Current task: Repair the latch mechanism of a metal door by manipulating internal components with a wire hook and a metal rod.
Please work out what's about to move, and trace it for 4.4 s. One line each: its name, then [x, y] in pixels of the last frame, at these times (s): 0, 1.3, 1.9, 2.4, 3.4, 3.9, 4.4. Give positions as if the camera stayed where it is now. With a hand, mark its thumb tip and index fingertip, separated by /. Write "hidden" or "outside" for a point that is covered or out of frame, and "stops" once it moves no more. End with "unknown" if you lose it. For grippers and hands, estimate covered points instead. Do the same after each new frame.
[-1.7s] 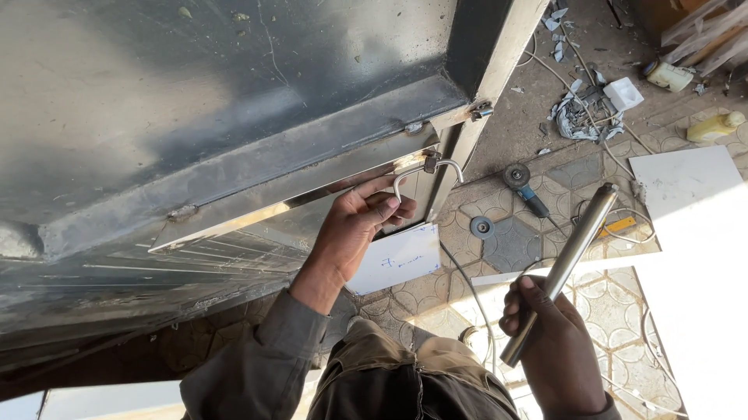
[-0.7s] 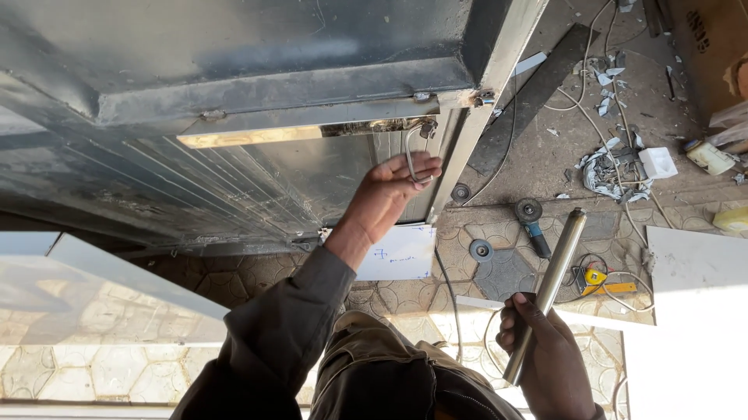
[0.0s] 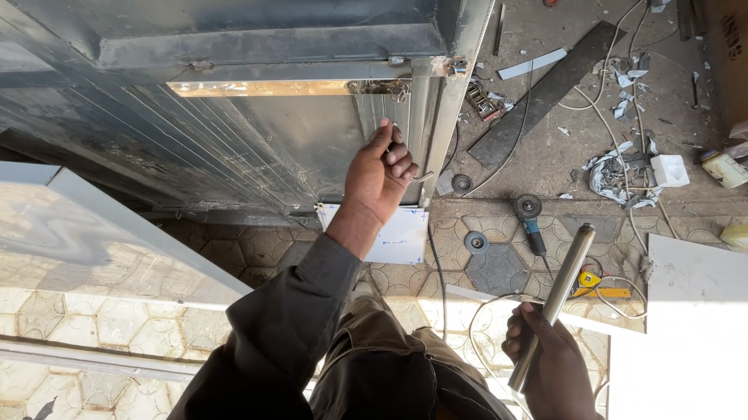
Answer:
bent wire hook: [403, 170] [513, 173] hidden hidden hidden hidden hidden
shiny cylindrical metal rod: [553, 308] [656, 262] [747, 233] [670, 229] [524, 203] [483, 160] [396, 132]
left hand: [387, 123]/[397, 138] [501, 158]/[514, 159] [515, 134]/[509, 144] [474, 162]/[482, 164] [395, 90]/[403, 101] [320, 73]/[309, 65] [275, 77]/[283, 74]
right hand: [525, 307]/[522, 314] [627, 264]/[622, 267] [721, 239]/[709, 252] [642, 230]/[648, 245] [514, 216]/[505, 217] [493, 183]/[467, 190] [393, 155]/[405, 162]

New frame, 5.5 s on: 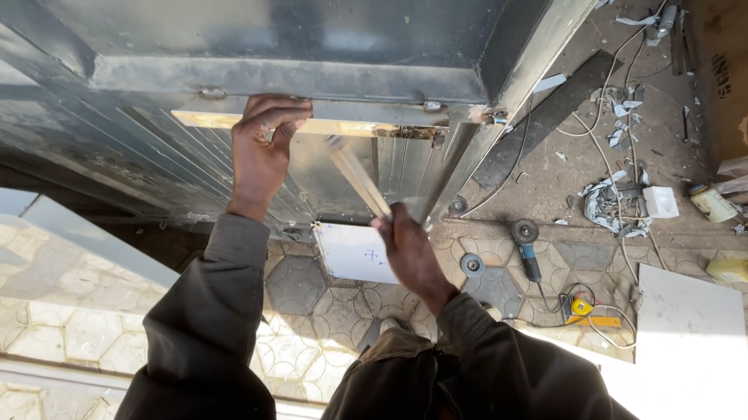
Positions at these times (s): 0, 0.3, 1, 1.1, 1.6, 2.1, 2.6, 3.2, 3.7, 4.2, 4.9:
shiny cylindrical metal rod: [372, 196] [424, 170] [373, 212] [371, 223] [370, 216] [439, 199] [447, 198] [519, 214] [542, 207] [528, 205] [525, 211]
left hand: [301, 115]/[312, 114] [302, 117]/[311, 117] [303, 117]/[313, 116] [303, 118]/[311, 117] [306, 119]/[314, 118] [310, 122]/[318, 122] [308, 122]/[318, 120] [441, 152]/[448, 168] [458, 143]/[435, 152] [456, 144]/[436, 142] [449, 145]/[444, 139]
right hand: [379, 220]/[381, 221] [414, 198]/[414, 206] [387, 229]/[391, 228] [391, 228]/[393, 221] [389, 234]/[395, 235] [432, 234]/[434, 233] [430, 226]/[433, 234] [489, 233]/[486, 245] [515, 228]/[509, 239] [504, 226]/[501, 238] [504, 230]/[502, 241]

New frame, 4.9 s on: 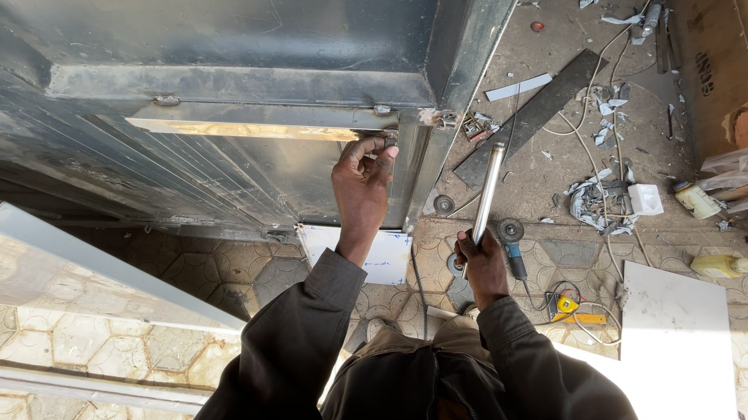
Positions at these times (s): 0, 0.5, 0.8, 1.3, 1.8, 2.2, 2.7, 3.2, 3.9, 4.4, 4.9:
shiny cylindrical metal rod: [482, 212] [479, 215] [479, 216] [480, 220] [483, 221] [484, 223] [484, 224] [485, 226] [488, 225] stops
left hand: [393, 149]/[389, 144] [384, 151]/[386, 145] [368, 152]/[376, 149] [375, 154]/[381, 148] [379, 154]/[382, 147] [380, 154]/[386, 148] [381, 153]/[388, 148] [378, 140]/[400, 162] [384, 136]/[406, 171] [384, 133]/[408, 170] [366, 148]/[396, 169]
right hand: [462, 231]/[461, 242] [460, 235]/[458, 244] [460, 237]/[458, 247] [461, 240]/[460, 251] [464, 241]/[463, 252] [464, 243]/[463, 253] [465, 244]/[463, 254] [465, 246]/[464, 257] [468, 244]/[467, 254] stops

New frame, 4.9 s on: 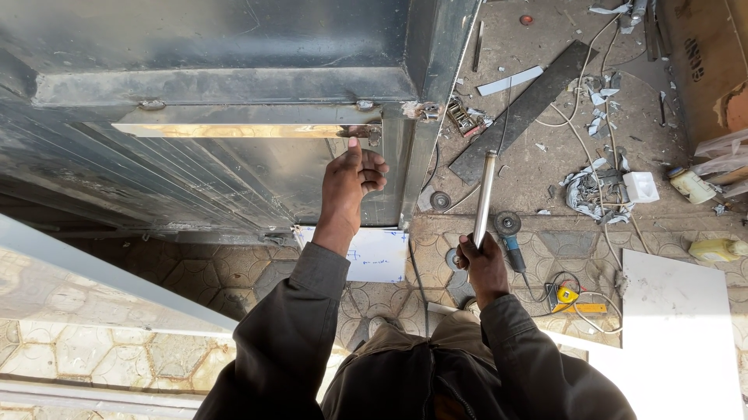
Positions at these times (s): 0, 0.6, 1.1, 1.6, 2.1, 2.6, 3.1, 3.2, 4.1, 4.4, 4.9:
shiny cylindrical metal rod: [480, 217] [475, 217] [481, 200] [513, 180] [538, 190] [566, 200] [565, 192] [560, 192] [547, 205] [542, 205] [541, 206]
left hand: [350, 142]/[381, 162] [370, 142]/[366, 133] [377, 144]/[371, 134] [397, 140]/[375, 133] [390, 139]/[390, 135] [406, 117]/[397, 143] [395, 129]/[389, 146] [390, 133]/[384, 144] [387, 133]/[377, 139] stops
right hand: [463, 236]/[461, 248] [458, 236]/[457, 247] [471, 225]/[472, 235] [505, 203]/[506, 210] [530, 209]/[532, 214] [554, 214]/[560, 218] [553, 209]/[556, 212] [548, 209]/[553, 213] [535, 221]/[541, 226] [531, 222]/[535, 227] [529, 223]/[531, 227]

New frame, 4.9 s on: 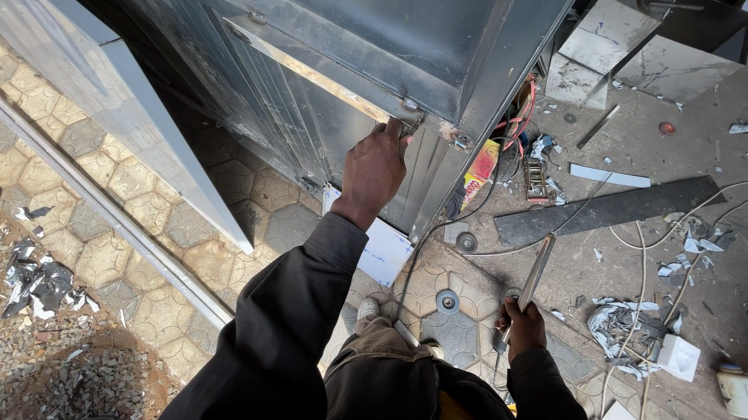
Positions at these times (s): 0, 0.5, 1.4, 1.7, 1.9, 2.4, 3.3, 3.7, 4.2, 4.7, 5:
shiny cylindrical metal rod: [527, 291] [528, 291] [530, 293] [530, 293] [530, 293] [526, 290] [477, 230] [487, 229] [489, 235] [497, 237] [495, 233]
right hand: [507, 298]/[507, 303] [508, 299]/[510, 305] [513, 298]/[513, 303] [513, 297]/[514, 303] [513, 297]/[513, 302] [512, 286]/[512, 292] [464, 260]/[459, 247] [468, 259]/[467, 248] [472, 263]/[472, 252] [481, 262]/[480, 252] [478, 258]/[479, 248]

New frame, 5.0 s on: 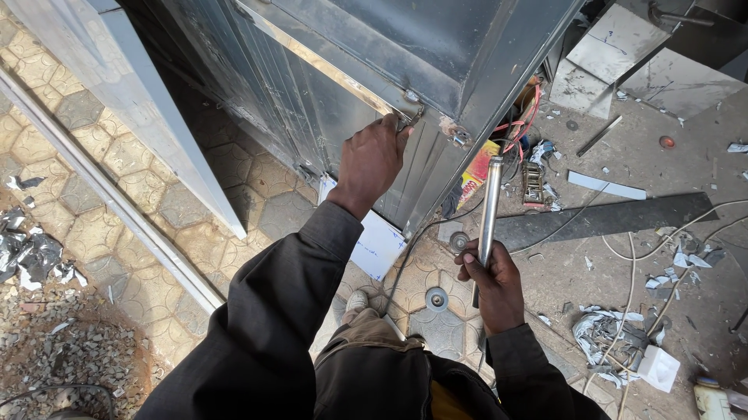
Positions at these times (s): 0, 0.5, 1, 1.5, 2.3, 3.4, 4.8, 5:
shiny cylindrical metal rod: [486, 232] [486, 227] [477, 227] [480, 229] [478, 230] [496, 236] [468, 229] [470, 229]
left hand: [408, 127]/[394, 125] [410, 126]/[393, 131] [411, 127]/[393, 129] [396, 138]/[393, 128] [390, 136]/[397, 128] [509, 230]/[528, 210] [488, 215]/[486, 191] [490, 225]/[490, 200]
right hand: [468, 256]/[469, 247] [470, 251]/[471, 240] [459, 250]/[461, 234] [464, 253]/[467, 237] [463, 256]/[465, 240] [461, 254]/[471, 256] [452, 258]/[454, 241] [450, 254]/[452, 239]

